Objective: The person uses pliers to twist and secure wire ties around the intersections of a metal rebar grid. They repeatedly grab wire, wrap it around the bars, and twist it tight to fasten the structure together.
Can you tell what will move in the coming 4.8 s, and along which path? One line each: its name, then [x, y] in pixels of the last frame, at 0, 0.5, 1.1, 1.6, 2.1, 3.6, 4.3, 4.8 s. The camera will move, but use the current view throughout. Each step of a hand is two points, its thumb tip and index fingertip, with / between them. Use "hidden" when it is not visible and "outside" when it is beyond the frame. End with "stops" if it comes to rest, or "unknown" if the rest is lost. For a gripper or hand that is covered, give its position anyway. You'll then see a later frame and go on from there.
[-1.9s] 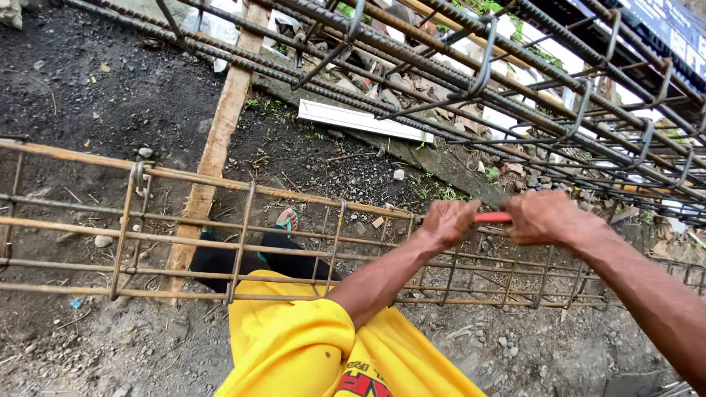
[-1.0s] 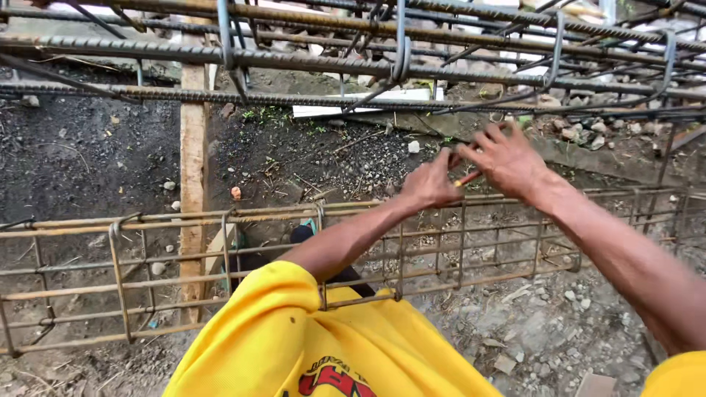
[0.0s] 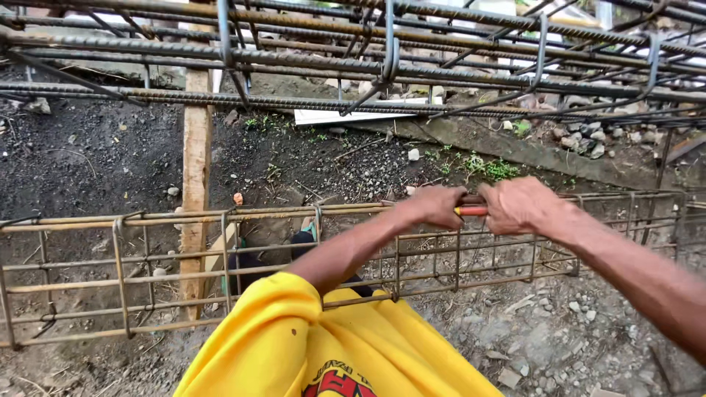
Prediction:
red-handled pliers: [469, 206] [476, 240] outside outside outside [317, 395] [366, 349] [356, 329]
left hand: [459, 227]/[459, 212] [458, 253]/[456, 240] outside outside outside outside [328, 307]/[307, 315] [326, 317]/[309, 319]
right hand: [490, 219]/[492, 204] [488, 253]/[498, 246] outside/[335, 390] outside outside outside [358, 351]/[352, 347] [343, 334]/[341, 323]

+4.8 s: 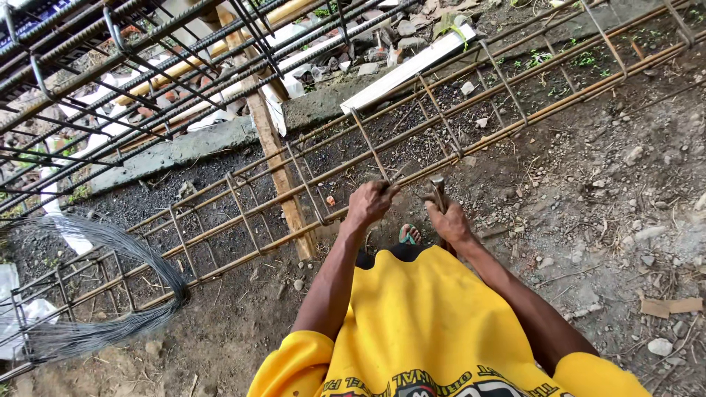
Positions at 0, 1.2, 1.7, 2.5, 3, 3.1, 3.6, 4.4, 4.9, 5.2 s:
red-handled pliers: [440, 198] [417, 195] [410, 190] [408, 196] [412, 193] [412, 190] stops
left hand: [400, 187]/[390, 201] [389, 173]/[388, 174] [397, 175]/[395, 185] [401, 197]/[394, 192] [392, 203]/[392, 186] [392, 203]/[392, 183] [393, 200]/[387, 198] [394, 195]/[394, 196] [389, 180]/[382, 167] [387, 178]/[384, 173]
right hand: [428, 205]/[425, 202] [402, 196]/[399, 197] [389, 188]/[392, 190] [397, 196]/[395, 191] [400, 190]/[401, 196] [401, 191]/[402, 199] [402, 194]/[399, 200] [403, 193]/[398, 191] [409, 190]/[401, 192] [411, 191]/[401, 194]

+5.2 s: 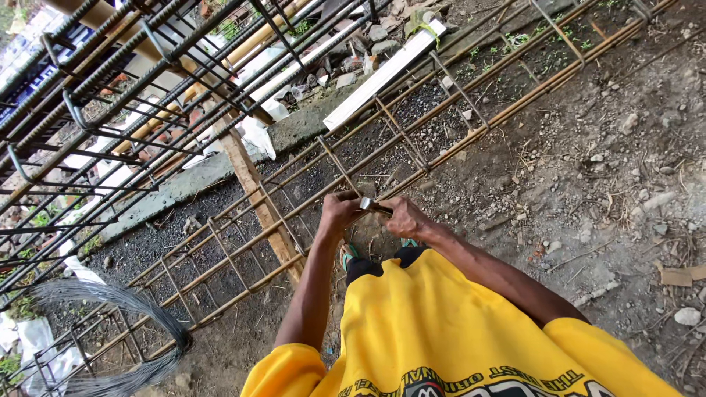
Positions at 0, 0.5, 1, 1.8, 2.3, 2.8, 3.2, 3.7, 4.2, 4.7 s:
red-handled pliers: [379, 207] [374, 221] [381, 211] [391, 208] [396, 215] [390, 243] [393, 234] [375, 255] [377, 269] [423, 224]
thin piece of tie wire: [368, 193] [363, 203] [362, 205] [357, 211] [368, 209] [370, 215] [371, 211] [370, 211] [367, 218] [367, 221]
left hand: [359, 201]/[357, 195] [366, 194]/[363, 201] [354, 206]/[359, 206] [356, 233]/[357, 218] [367, 217]/[365, 224] [370, 214]/[367, 222] [371, 214]/[370, 220] [370, 201]/[372, 217] [369, 226]/[367, 229] [369, 226]/[376, 224]
right hand: [382, 213]/[374, 216] [381, 234]/[373, 211] [378, 216]/[376, 220] [360, 203]/[373, 212] [374, 219]/[384, 223] [369, 231]/[370, 238] [375, 212]/[379, 223] [366, 248]/[364, 241] [377, 263]/[369, 241] [415, 202]/[407, 211]

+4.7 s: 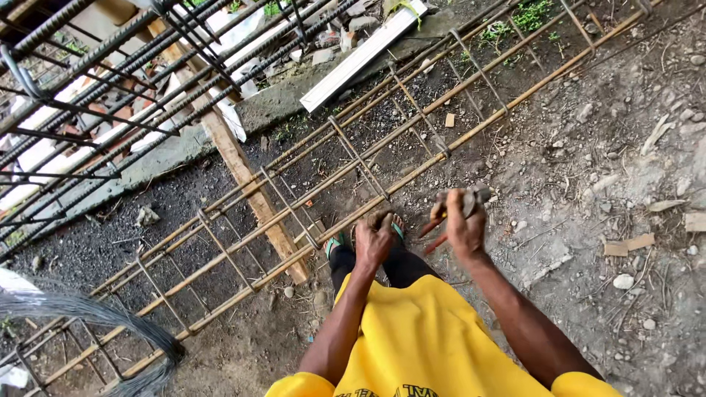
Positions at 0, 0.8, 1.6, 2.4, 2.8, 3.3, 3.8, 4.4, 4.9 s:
red-handled pliers: [458, 212] [425, 213] [416, 218] [428, 235] [427, 238] [405, 226] [420, 246] [422, 249] [413, 237]
left hand: [389, 215]/[395, 212] [386, 213]/[373, 206] [382, 217]/[383, 211] [382, 219]/[388, 212] [385, 218]/[389, 214] [409, 199]/[411, 215] [420, 212]/[416, 218] [418, 202]/[421, 212] [430, 205]/[419, 218]
right hand: [452, 189]/[437, 198] [413, 205]/[417, 228] [397, 211]/[405, 222] [419, 235]/[412, 233] [416, 229]/[415, 237] [422, 265]/[414, 229] [417, 272]/[427, 279] [426, 271]/[415, 264] [426, 272]/[434, 256]

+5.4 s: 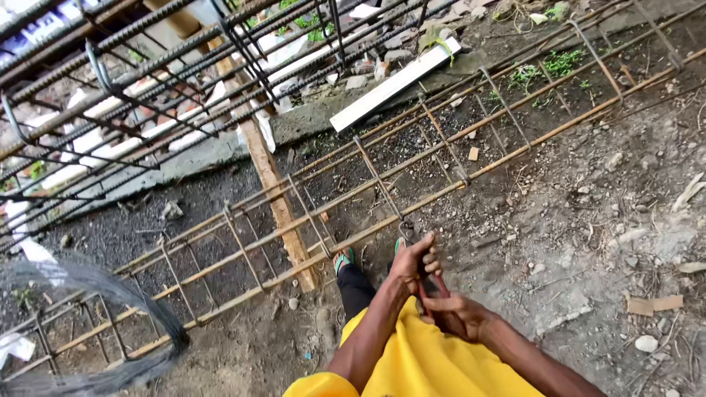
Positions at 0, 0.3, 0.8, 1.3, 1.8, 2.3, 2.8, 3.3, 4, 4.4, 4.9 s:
red-handled pliers: [425, 276] [429, 277] [471, 254] [445, 242] [427, 233] [513, 261] [350, 251] [360, 204] [335, 229] [355, 257] [446, 221]
thin piece of tie wire: [402, 222] [404, 221] [412, 222] [424, 223] [363, 210] [331, 201] [323, 220] [321, 197] [306, 218] [319, 221] [355, 185]
left hand: [433, 232]/[430, 249] [436, 232]/[428, 249] [464, 212]/[478, 215] [431, 218]/[437, 208] [347, 200]/[360, 198] [320, 198]/[336, 188] [316, 218]/[332, 215] [294, 193]/[307, 176] [288, 198]/[301, 197] [308, 201]/[316, 201] [353, 181]/[361, 175]
right hand: [424, 303]/[419, 303] [414, 305]/[435, 311] [457, 269]/[454, 284] [429, 248]/[421, 272] [425, 253]/[414, 226] [466, 289]/[449, 257] [333, 253]/[310, 240] [341, 210]/[338, 218] [324, 239]/[320, 242] [352, 265]/[346, 250] [430, 233]/[430, 240]

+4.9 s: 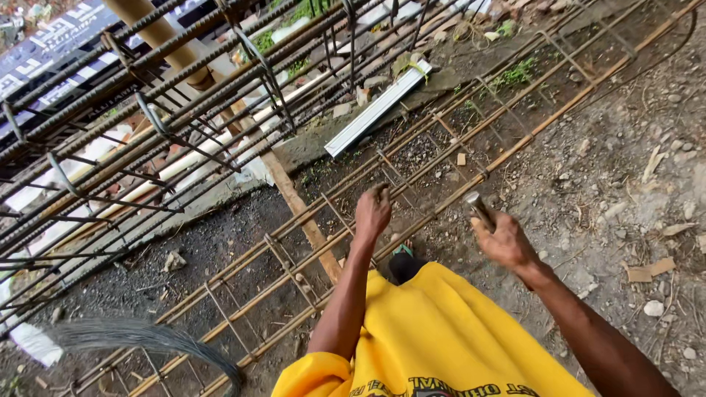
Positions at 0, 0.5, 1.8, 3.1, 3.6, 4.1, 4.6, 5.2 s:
red-handled pliers: [482, 213] [425, 179] [428, 188] [424, 187] [436, 181] [406, 183] [406, 187] [402, 177]
thin piece of tie wire: [388, 196] [398, 195] [409, 182] [399, 186] [408, 181] hidden hidden hidden
left hand: [388, 192]/[390, 186] [399, 184]/[399, 187] [405, 174]/[410, 182] [405, 186]/[401, 188] [414, 175]/[412, 191] [408, 182]/[407, 185] [397, 187]/[395, 190] [403, 197]/[406, 201]
right hand: [470, 226]/[470, 233] [429, 192]/[423, 186] [416, 193]/[413, 199] [412, 187]/[414, 191] [420, 177]/[420, 181] [420, 188]/[413, 190] [422, 193]/[403, 174] [408, 190]/[409, 184]

